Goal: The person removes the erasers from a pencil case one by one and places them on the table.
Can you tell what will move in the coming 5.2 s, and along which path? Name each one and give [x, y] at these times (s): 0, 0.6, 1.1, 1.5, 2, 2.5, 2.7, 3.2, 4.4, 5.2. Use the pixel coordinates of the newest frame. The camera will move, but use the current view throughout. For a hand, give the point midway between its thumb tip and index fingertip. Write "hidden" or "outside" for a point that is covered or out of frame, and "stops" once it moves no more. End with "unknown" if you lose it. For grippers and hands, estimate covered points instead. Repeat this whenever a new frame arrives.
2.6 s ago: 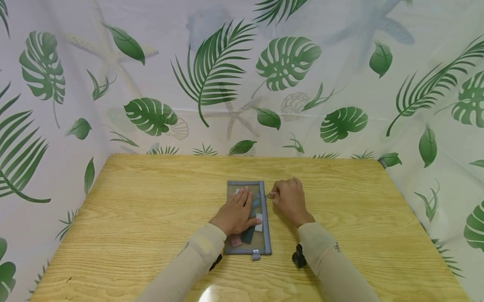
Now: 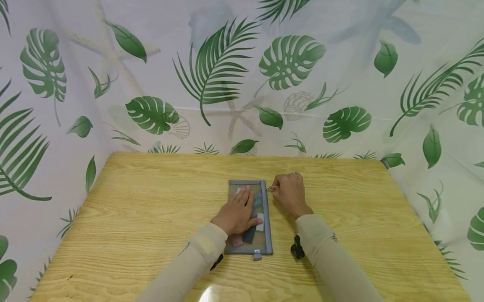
right hand: [278, 184] [277, 183] [278, 182] [277, 180] [277, 180] [277, 179] [277, 179] [277, 178] [277, 177] [279, 173]

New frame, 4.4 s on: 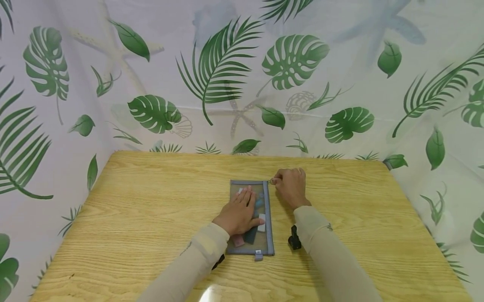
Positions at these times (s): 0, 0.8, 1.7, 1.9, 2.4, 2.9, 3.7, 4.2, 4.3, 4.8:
right hand: [278, 177] [280, 174] [287, 186] [285, 196] [281, 208] [278, 212] [275, 212] stops

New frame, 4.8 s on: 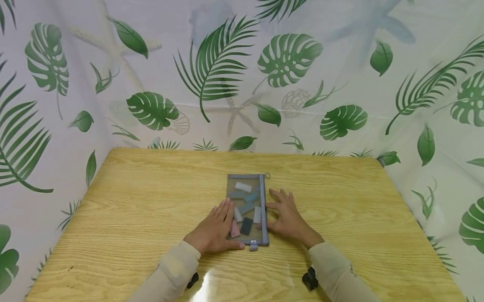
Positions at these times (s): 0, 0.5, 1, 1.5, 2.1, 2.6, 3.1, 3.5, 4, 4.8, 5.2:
white eraser: [257, 215] [258, 214] [261, 214] [269, 208] [285, 193] [297, 186] [302, 185] [303, 187] stops
right hand: [270, 209] [268, 210] [270, 208] [275, 204] [290, 190] [300, 184] [305, 183] stops

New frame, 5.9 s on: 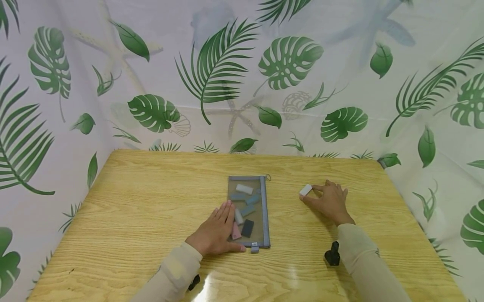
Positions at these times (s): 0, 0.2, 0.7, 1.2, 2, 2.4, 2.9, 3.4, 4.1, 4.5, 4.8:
right hand: [309, 187] [309, 187] [300, 186] [287, 188] [274, 192] [272, 193] [270, 193] stops

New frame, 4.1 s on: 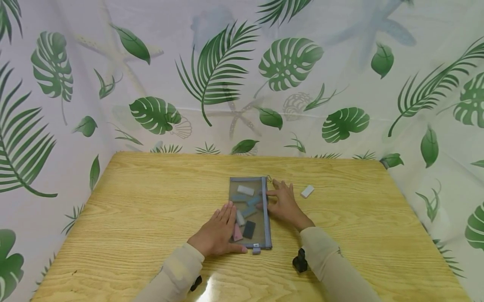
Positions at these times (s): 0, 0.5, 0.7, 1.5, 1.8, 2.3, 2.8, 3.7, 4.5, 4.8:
light blue eraser: [254, 201] [254, 201] [254, 201] [254, 201] [254, 201] [254, 201] [254, 201] [259, 201] [270, 198] [273, 197]
right hand: [268, 195] [268, 195] [268, 195] [265, 196] [265, 196] [266, 195] [266, 196] [272, 195] [277, 195] [281, 194]

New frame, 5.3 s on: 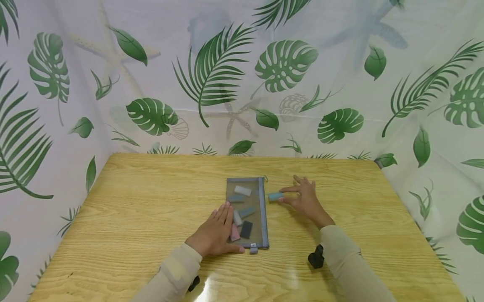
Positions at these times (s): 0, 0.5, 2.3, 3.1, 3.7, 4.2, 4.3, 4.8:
light blue eraser: [276, 196] [282, 196] [289, 197] stops
right hand: [285, 193] [290, 192] [296, 193] [297, 193] [297, 192] [291, 191] [290, 191] [282, 192]

